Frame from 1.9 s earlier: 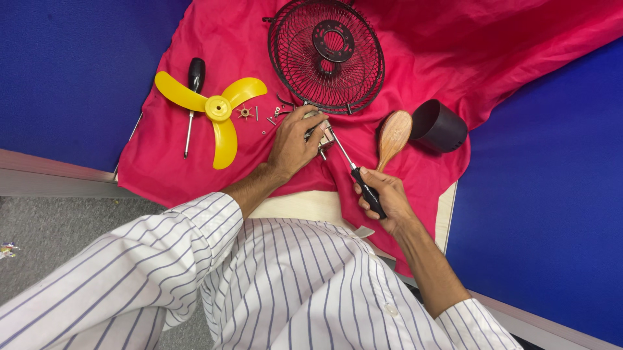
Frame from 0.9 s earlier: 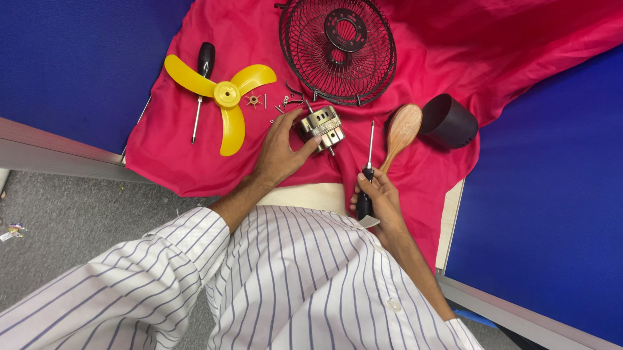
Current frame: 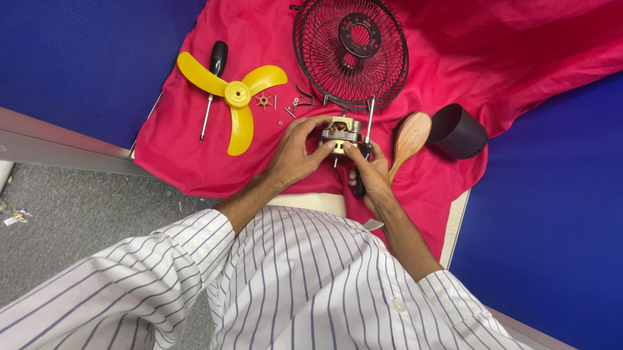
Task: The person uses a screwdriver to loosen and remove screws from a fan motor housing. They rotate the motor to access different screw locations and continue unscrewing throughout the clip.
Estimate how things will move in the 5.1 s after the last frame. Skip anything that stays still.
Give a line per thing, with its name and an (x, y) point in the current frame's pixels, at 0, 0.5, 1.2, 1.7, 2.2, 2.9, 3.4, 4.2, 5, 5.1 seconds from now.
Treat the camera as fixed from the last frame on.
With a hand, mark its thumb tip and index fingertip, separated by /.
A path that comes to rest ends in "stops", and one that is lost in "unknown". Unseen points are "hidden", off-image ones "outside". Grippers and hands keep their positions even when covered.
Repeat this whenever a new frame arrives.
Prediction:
metal fan motor: (341, 136) (347, 144) (354, 141) (354, 141) (355, 141) (351, 136) (360, 126) (358, 130) (366, 129) (366, 128)
black-handled screwdriver: (366, 149) (371, 160) (389, 158) (372, 163) (380, 153) stops
left hand: (330, 147)/(328, 118) (338, 161)/(339, 133) (340, 155)/(340, 139) (338, 155)/(337, 138) (340, 156)/(345, 120) (357, 119)/(356, 107) (361, 105)/(360, 111) (369, 103)/(371, 122) (369, 101)/(374, 130) (364, 98)/(372, 128)
right hand: (347, 145)/(355, 142) (365, 151)/(360, 152) (369, 159)/(386, 150) (352, 164)/(366, 161) (345, 160)/(369, 139) (379, 140)/(362, 145) (383, 138)/(369, 137) (376, 129)/(364, 138) (408, 121)/(355, 146) (402, 126)/(357, 146)

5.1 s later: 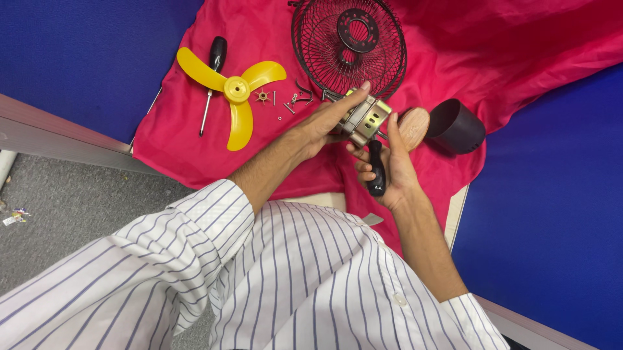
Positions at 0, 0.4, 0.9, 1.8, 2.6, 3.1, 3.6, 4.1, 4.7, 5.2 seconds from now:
metal fan motor: (363, 118) (342, 116) (339, 113) (335, 108) (336, 112) (339, 116) stops
black-handled screwdriver: (374, 146) (395, 164) (382, 173) (382, 167) (380, 170) (377, 171) stops
left hand: (361, 87)/(370, 118) (343, 82)/(351, 107) (326, 72)/(350, 101) (328, 74)/(342, 94) (327, 75)/(345, 98) (330, 77)/(348, 100) (325, 80)/(354, 102) (325, 78)/(359, 102) (324, 75)/(347, 95) (327, 76)/(351, 100)
right hand: (400, 115)/(354, 137) (380, 179)/(390, 150) (384, 193)/(389, 167) (393, 184)/(395, 166) (391, 184)/(389, 167) (389, 184)/(388, 168) (388, 186)/(385, 167) (385, 191)/(385, 171) (390, 187)/(388, 170) (387, 185)/(385, 167)

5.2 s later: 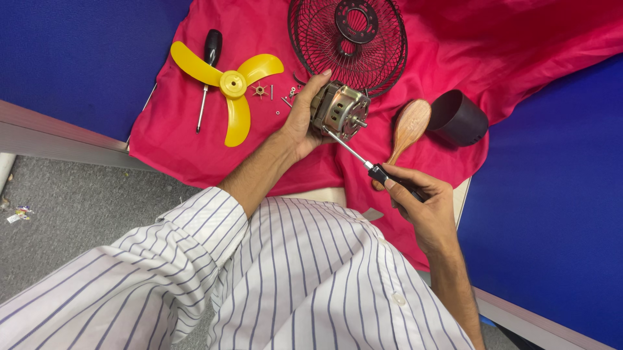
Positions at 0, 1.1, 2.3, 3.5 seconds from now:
metal fan motor: (339, 113) (339, 115) (332, 116) (326, 114)
left hand: (324, 71)/(350, 95) (332, 77)/(344, 100) (326, 81)/(338, 104) (317, 79)/(329, 101)
right hand: (387, 183)/(384, 164) (393, 182)/(385, 168) (426, 154)/(395, 164) (417, 172)/(415, 155)

